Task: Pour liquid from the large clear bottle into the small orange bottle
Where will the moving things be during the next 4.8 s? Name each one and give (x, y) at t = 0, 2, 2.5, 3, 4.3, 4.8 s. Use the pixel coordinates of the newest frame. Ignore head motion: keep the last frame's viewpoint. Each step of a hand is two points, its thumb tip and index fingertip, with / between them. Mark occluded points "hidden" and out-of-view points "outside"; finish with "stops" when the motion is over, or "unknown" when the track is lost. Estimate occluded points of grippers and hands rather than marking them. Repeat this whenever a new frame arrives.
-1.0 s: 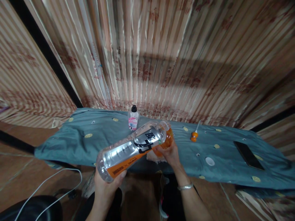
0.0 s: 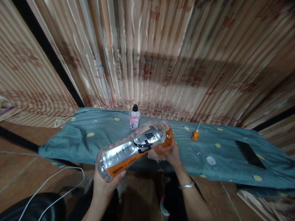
left hand: (124, 166)/(107, 149) (119, 172)/(112, 168) unknown

